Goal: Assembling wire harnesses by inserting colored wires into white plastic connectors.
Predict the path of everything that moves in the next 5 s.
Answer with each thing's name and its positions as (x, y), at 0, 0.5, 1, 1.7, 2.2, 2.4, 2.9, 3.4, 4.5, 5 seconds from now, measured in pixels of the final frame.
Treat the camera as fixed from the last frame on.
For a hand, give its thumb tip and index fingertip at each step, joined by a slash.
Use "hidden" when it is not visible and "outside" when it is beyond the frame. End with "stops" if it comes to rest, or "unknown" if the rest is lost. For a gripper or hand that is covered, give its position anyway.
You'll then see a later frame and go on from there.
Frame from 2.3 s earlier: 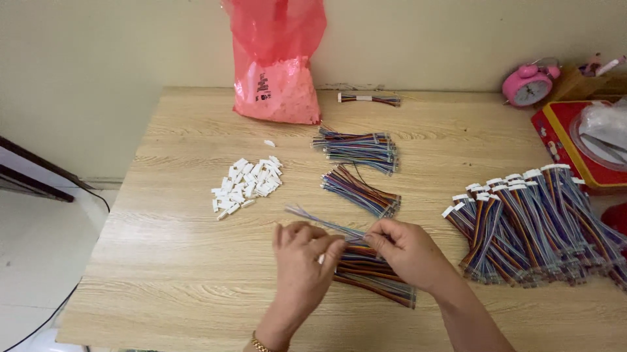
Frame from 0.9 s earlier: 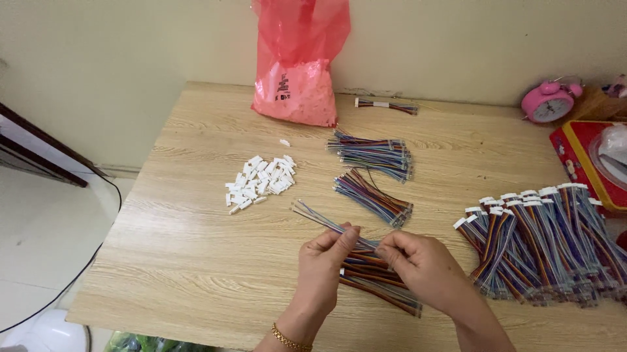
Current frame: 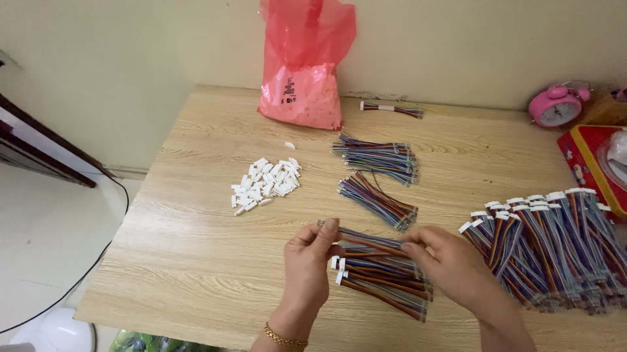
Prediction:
left hand: (333, 222)/(336, 233) (352, 231)/(356, 239) (338, 227)/(357, 239) (353, 238)/(359, 245) (350, 243)/(359, 246) (351, 240)/(361, 253) (352, 241)/(358, 249) (343, 236)/(350, 232) (352, 256)/(357, 235) (351, 257)/(355, 236)
right hand: (401, 244)/(402, 239) (365, 242)/(363, 243) (370, 248)/(376, 254) (371, 249)/(377, 249) (374, 249)/(380, 255) (373, 254)/(379, 264) (363, 247)/(364, 252) (371, 248)/(371, 252) stops

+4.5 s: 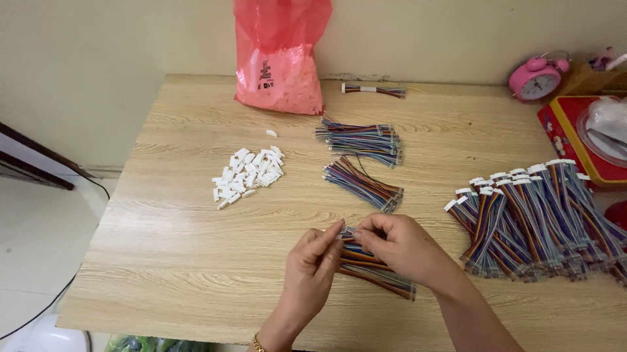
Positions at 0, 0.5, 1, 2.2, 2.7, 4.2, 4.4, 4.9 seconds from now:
left hand: (340, 244)/(345, 223) (339, 245)/(342, 224) (336, 238)/(341, 245) (330, 234)/(336, 243) (330, 234)/(335, 245) (337, 238)/(347, 241) stops

